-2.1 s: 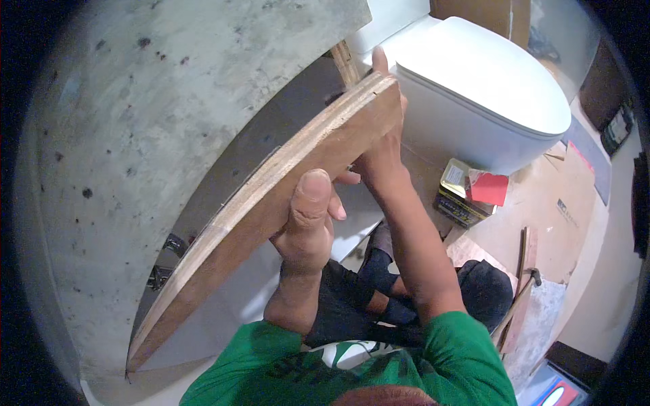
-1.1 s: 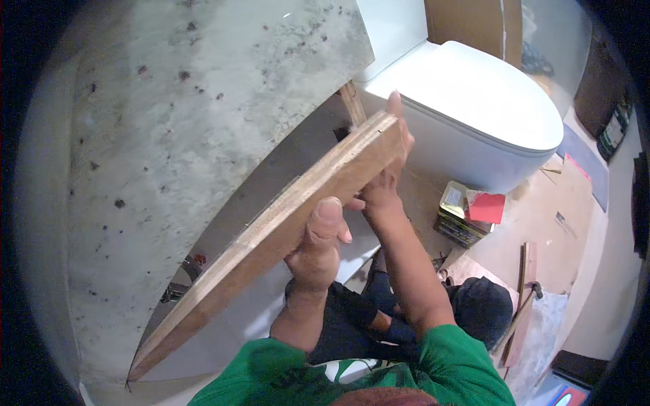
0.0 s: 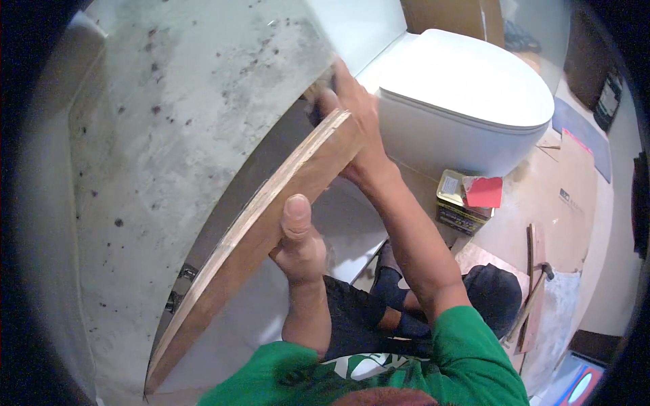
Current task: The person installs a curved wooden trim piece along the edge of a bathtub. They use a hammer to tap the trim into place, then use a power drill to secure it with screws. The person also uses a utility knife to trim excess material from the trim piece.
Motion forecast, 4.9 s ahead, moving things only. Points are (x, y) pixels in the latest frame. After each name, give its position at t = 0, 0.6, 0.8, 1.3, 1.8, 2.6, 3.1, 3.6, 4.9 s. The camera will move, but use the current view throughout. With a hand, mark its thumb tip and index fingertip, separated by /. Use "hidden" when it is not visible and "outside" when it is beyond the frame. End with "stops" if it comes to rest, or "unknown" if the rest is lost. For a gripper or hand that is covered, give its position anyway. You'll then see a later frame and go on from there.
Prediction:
curved wooden trim piece: (244, 242) (205, 225) (190, 205) (158, 201) (168, 236) (158, 251) (164, 248) (172, 241) (160, 205)
claw hammer with wooden handle: (530, 299) (530, 299) (530, 299) (534, 299) (559, 287) (354, 149) (399, 148) (337, 195) (315, 281)
left hand: (299, 197)/(273, 172) (250, 172)/(235, 150) (269, 148)/(253, 123) (318, 119)/(291, 119) (284, 133)/(259, 124) (277, 135)/(265, 119) (278, 135)/(260, 117) (235, 171)/(219, 143) (190, 238)/(194, 216)
right hand: (316, 106)/(339, 63) (514, 220)/(527, 204) (539, 272)/(545, 265) (523, 302)/(533, 301) (547, 300)/(546, 286) (388, 154)/(364, 167) (397, 164)/(380, 166) (333, 203)/(348, 177) (351, 227)/(309, 239)

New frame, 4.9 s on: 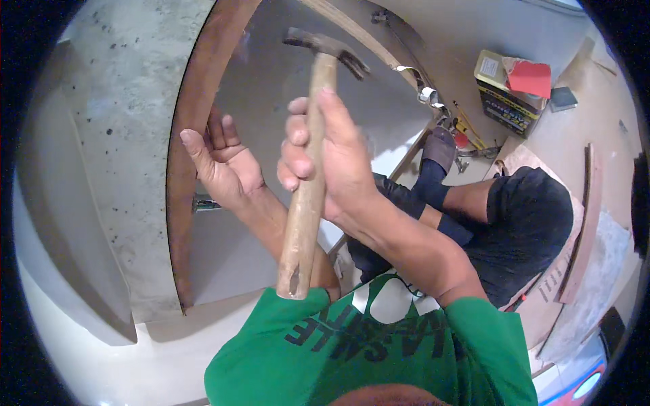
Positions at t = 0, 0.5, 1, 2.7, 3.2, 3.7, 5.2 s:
curved wooden trim piece: (189, 127) (186, 127) (190, 120) (196, 149) (184, 220) (184, 220) (179, 116)
claw hammer with wooden handle: (313, 157) (319, 139) (314, 39) (482, 181) (496, 189) (493, 184) (278, 148)
left hand: (184, 134)/(191, 116) (183, 138)/(190, 120) (182, 135)/(187, 119) outside unknown
right hand: (331, 87)/(290, 107) (326, 75)/(288, 104) (298, 56)/(320, 49) (475, 175)/(474, 176) (492, 173)/(489, 178) (490, 170)/(485, 175) (307, 66)/(260, 97)

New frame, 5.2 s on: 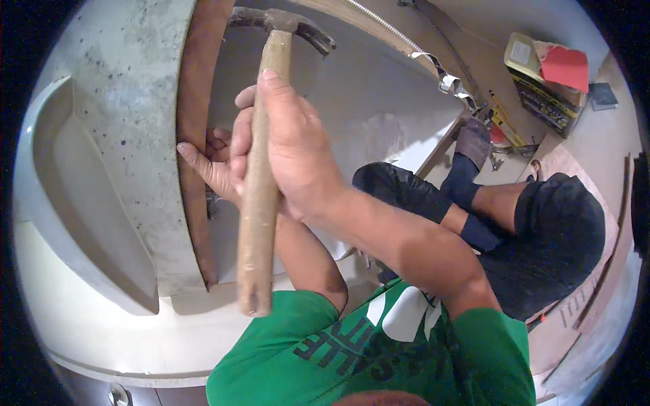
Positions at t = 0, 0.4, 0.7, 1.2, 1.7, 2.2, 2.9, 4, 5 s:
curved wooden trim piece: (193, 117) (194, 117) (194, 118) (183, 151) stops
claw hammer with wooden handle: (264, 152) (288, 142) (297, 144) (490, 219) (576, 311) (558, 318) (555, 332) (561, 335) hidden
left hand: (179, 152)/(191, 134) (183, 145)/(197, 132) (183, 148)/(189, 134) (292, 43)/(281, 45) outside/(304, 3) outside outside (384, 72)/(385, 67) (366, 29)/(352, 33)
right hand: (282, 68)/(248, 102) (289, 72)/(261, 102) (293, 73)/(269, 104) (477, 231)/(480, 221) (573, 308)/(580, 310) (551, 317)/(559, 322) (555, 326)/(567, 329) (559, 323)/(569, 328) (559, 334)/(565, 338)

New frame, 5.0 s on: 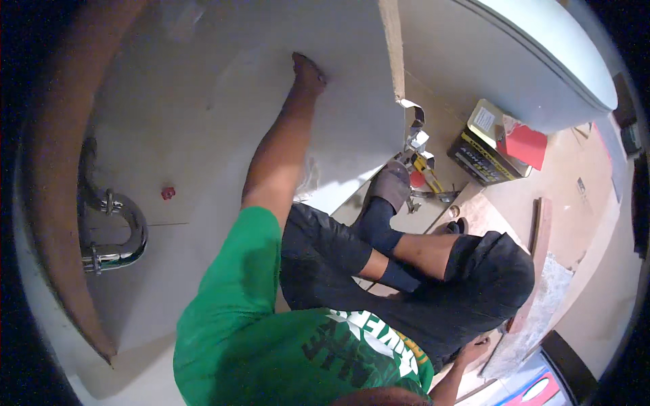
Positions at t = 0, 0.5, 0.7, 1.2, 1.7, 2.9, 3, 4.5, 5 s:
thin whitish rag: (308, 178) (308, 178) (308, 178) (295, 118) (296, 53) outside outside (365, 142) (297, 154)
left hand: (309, 42)/(286, 42) (332, 142)/(297, 138) (296, 137)/(264, 138) (301, 129)/(287, 123) (280, 40)/(279, 37) outside outside (347, 105)/(352, 106) (335, 125)/(324, 112)
right hand: (479, 336)/(487, 338) (483, 336)/(487, 338) (484, 334)/(488, 337) (483, 338)/(488, 341) (479, 334)/(485, 337) (482, 335)/(484, 338) (482, 335)/(484, 338) (473, 323)/(482, 323) (478, 334)/(482, 334)

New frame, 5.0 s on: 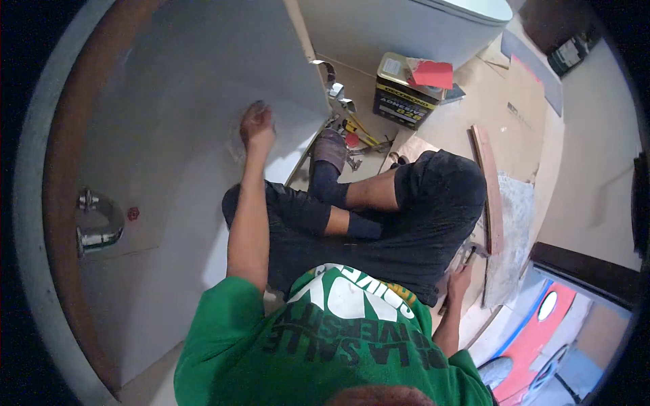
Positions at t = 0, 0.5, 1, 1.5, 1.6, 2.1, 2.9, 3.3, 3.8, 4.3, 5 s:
metal file with red and black handle: (454, 262) (365, 140) (291, 83) (304, 79) (297, 83) (286, 78) (280, 71) (282, 55) (292, 56) (294, 92) (298, 91)
left hand: (267, 109)/(255, 102) (264, 98)/(268, 94) (296, 86)/(287, 80) (306, 75)/(298, 75) (300, 80)/(293, 80) (286, 80)/(282, 80) (292, 72)/(282, 73) (286, 65)/(279, 63) (293, 61)/(289, 60) (291, 98)/(285, 94) (297, 92)/(292, 93)
right hand: (461, 265)/(465, 265) (371, 123)/(362, 122) (263, 111)/(272, 113) (278, 100)/(286, 101) (274, 103)/(280, 104) (267, 97)/(274, 97) (256, 89)/(273, 80) (254, 83)/(272, 75) (268, 73)/(278, 74) (265, 114)/(279, 108) (275, 102)/(289, 101)

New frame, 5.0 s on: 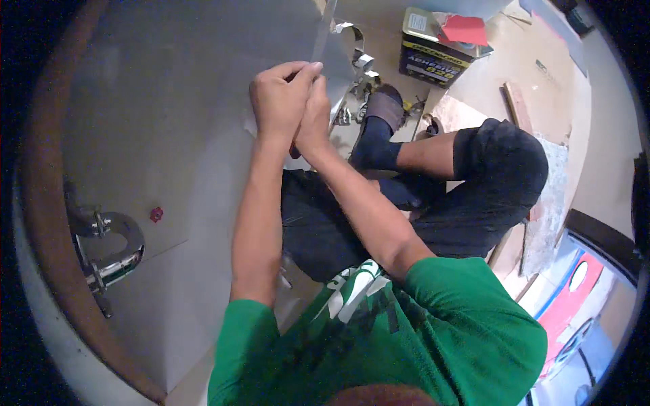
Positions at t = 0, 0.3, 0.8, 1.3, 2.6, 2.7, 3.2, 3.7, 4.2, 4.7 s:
metal file with red and black handle: (317, 59) (333, 47) (331, 53) (335, 60) (330, 82) (334, 76) (340, 75) (345, 71) (358, 135) (335, 141)
left hand: (317, 61)/(310, 62) (333, 49)/(327, 52) (334, 55)/(325, 57) (335, 64)/(327, 67) (333, 83)/(325, 84) (338, 76)/(329, 78) (340, 78)/(331, 82) (349, 72)/(337, 79) (327, 134)/(323, 125) (328, 165)/(318, 151)
right hand: (292, 75)/(308, 71) (303, 67)/(318, 64) (303, 76)/(317, 67) (313, 76)/(321, 73) (312, 94)/(319, 88) (315, 88)/(321, 83) (322, 88)/(326, 86) (331, 82)/(332, 84) (354, 129)/(344, 133) (330, 132)/(320, 137)

